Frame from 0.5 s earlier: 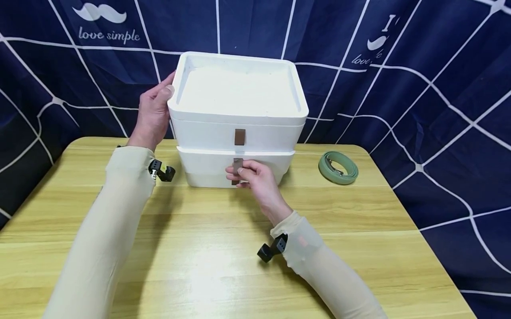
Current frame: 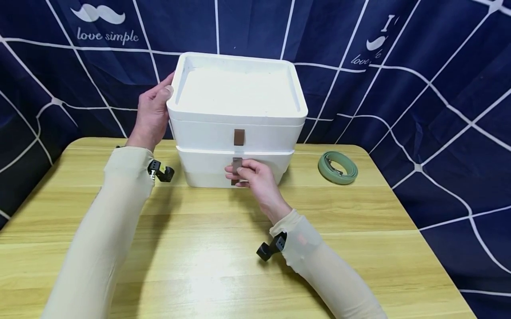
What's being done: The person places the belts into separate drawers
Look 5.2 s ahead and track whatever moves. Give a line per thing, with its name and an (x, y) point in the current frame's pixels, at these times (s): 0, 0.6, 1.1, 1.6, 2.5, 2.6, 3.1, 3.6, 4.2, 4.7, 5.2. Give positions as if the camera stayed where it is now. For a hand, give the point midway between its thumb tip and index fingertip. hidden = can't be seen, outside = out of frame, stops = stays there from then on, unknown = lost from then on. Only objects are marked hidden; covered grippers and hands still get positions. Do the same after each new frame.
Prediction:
right hand: (241, 167) (242, 165) (242, 166) (249, 183) (243, 184) (245, 183) (242, 185) (242, 190) (242, 194) (242, 195) (243, 198)

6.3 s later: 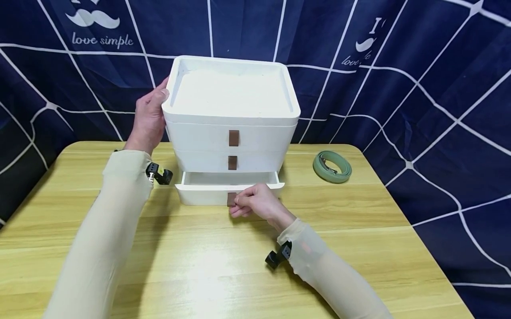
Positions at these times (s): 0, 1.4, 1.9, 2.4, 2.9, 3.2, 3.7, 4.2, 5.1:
white plastic drawer with brown tab: (228, 190) (229, 192) (230, 193) (229, 195) (230, 197) (230, 198) (230, 199) stops
right hand: (240, 202) (241, 209) (241, 211) (241, 216) (241, 219) (242, 220) (243, 223) (244, 226) (245, 231)

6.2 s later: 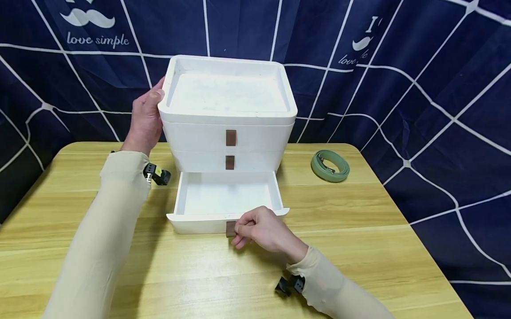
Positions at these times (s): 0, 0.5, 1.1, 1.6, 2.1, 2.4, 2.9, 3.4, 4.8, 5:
right hand: (242, 234) (242, 235) (243, 236) (249, 234) (289, 214) (314, 188) (333, 172) (337, 169) (336, 173) (336, 174)

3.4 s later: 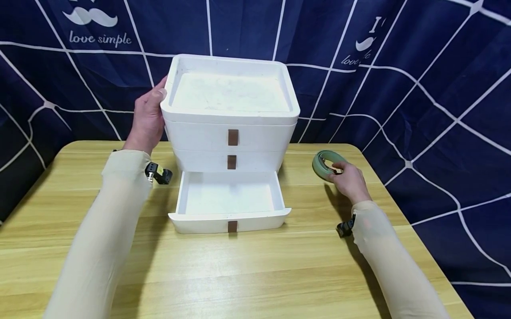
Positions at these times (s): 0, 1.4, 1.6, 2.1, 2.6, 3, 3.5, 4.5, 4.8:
coiled green belt: (331, 166) (330, 167) (331, 167) (331, 169) (333, 166) (331, 164) (326, 165) (288, 180) (277, 184)
right hand: (339, 169) (337, 174) (338, 174) (341, 174) (343, 171) (343, 171) (339, 176) (300, 193) (288, 197)

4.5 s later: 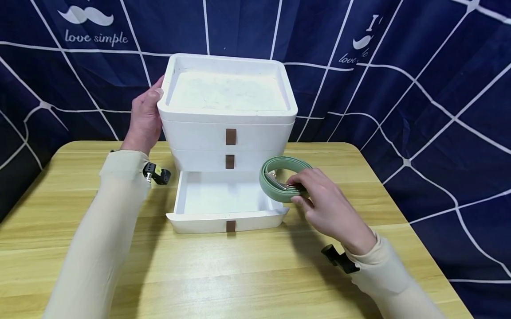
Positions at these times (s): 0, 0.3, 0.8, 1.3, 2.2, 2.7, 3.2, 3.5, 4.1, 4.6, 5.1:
coiled green belt: (286, 179) (275, 182) (253, 188) (240, 191) (236, 191) stops
right hand: (298, 192) (286, 196) (267, 202) (253, 203) (245, 200) (243, 203) (242, 201) (244, 192) (255, 238) (245, 238) (240, 243)

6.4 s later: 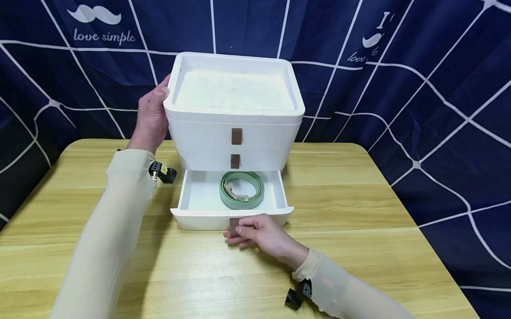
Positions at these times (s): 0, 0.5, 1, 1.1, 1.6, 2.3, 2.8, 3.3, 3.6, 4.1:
right hand: (245, 237) (243, 233) (245, 229) (245, 228) (243, 227) (243, 226) (246, 223) (241, 220) stops

